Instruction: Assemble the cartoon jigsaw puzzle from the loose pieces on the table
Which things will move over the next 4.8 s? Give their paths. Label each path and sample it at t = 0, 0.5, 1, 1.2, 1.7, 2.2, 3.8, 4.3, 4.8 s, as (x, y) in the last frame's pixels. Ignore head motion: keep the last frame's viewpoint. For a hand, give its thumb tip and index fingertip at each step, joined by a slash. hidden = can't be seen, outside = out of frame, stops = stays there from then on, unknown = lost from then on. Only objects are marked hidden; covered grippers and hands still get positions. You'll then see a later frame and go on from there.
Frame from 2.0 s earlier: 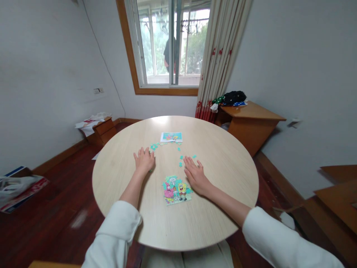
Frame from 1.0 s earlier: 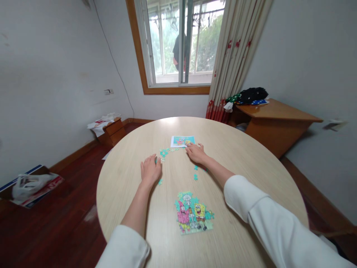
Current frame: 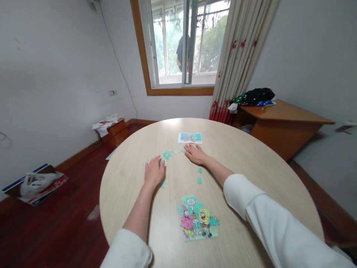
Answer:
bunch of loose puzzle pieces: (170, 154) (168, 156) (163, 164) (166, 168) (175, 165) (178, 168) (180, 174) (187, 175) (185, 177)
left hand: (162, 161)/(160, 157) (159, 159)/(160, 156) (156, 156)/(159, 154) (158, 157)/(160, 154) (164, 159)/(166, 156) (167, 159)/(170, 157) (169, 157)/(173, 156) (180, 164)/(184, 162) (169, 154)/(177, 157)
right hand: (185, 152)/(183, 148) (175, 153)/(173, 147) (162, 166)/(159, 158) (168, 164)/(163, 158) (190, 158)/(187, 153) (203, 163)/(198, 155) (186, 161)/(178, 160) (194, 162)/(186, 158) (196, 171)/(195, 173)

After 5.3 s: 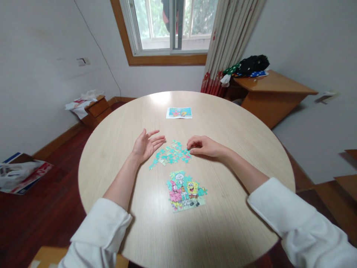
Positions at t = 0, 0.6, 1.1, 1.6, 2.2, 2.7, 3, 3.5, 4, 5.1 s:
left hand: (146, 128)/(159, 131) (154, 134)/(159, 135) (153, 133)/(159, 135) (154, 133)/(159, 134) (154, 133)/(159, 134) (154, 132)/(159, 134) (155, 133)/(153, 135) (156, 137)/(149, 140) stops
right hand: (190, 153)/(189, 152) (187, 161)/(180, 148) (181, 192)/(163, 160) (176, 186)/(162, 155) (176, 188)/(162, 156) (179, 159)/(172, 154) (179, 160)/(175, 160) (180, 160)/(176, 151) (192, 152)/(192, 155) (190, 162)/(186, 162)

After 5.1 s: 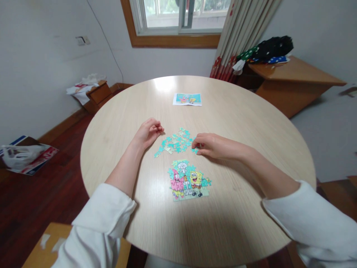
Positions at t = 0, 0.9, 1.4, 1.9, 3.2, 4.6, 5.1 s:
turquoise puzzle piece: (195, 150) (195, 151) (193, 148) (192, 150) (196, 158) stops
right hand: (197, 152)/(193, 152) (199, 153)/(198, 152) (193, 150)/(187, 149) (191, 149)/(188, 151) (193, 155)/(192, 154) (203, 138)/(199, 141) (196, 146)/(197, 147)

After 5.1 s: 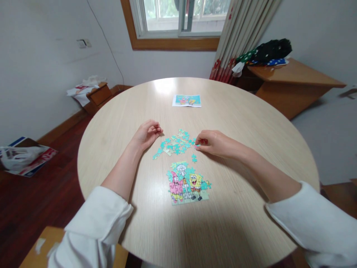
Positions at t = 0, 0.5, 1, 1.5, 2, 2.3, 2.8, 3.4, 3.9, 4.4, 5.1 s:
pink and turquoise puzzle piece: (196, 147) (197, 147) (196, 149) (200, 153) stops
right hand: (195, 147)/(196, 148) (195, 148)/(198, 147) (193, 150)/(199, 149) (198, 150)/(197, 152) (198, 151)/(199, 150) (198, 152)/(199, 148) (199, 141)/(201, 144) (198, 142)/(191, 139) (197, 145)/(197, 142) (194, 144)/(199, 142) (198, 140)/(201, 140)

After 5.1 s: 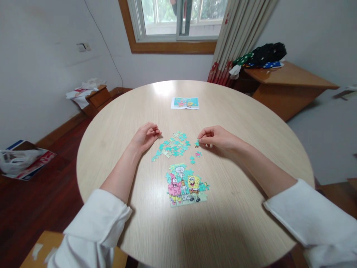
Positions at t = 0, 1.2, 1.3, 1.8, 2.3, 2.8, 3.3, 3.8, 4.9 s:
pale green puzzle piece: hidden hidden hidden hidden (175, 135) (176, 134) (177, 132) (173, 144) (168, 176)
right hand: (196, 142)/(200, 142) (197, 145)/(197, 145) (197, 144)/(197, 145) (195, 133)/(194, 136) (175, 136)/(175, 134) (176, 136)/(176, 133) (176, 136)/(174, 133) (172, 147)/(174, 144) (164, 179)/(167, 174)

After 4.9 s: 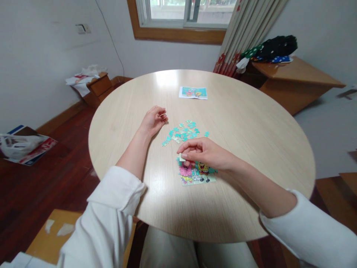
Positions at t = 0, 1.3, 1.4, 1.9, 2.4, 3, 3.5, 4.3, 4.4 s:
pale green puzzle piece: (182, 157) (178, 181) stops
right hand: (179, 159)/(179, 156) (176, 179)/(175, 184) (176, 180)/(175, 185) (176, 182)/(175, 187) (176, 181)/(175, 186) (176, 182)/(180, 181) (177, 170)/(182, 170) (186, 171)/(182, 185) (186, 171)/(180, 183)

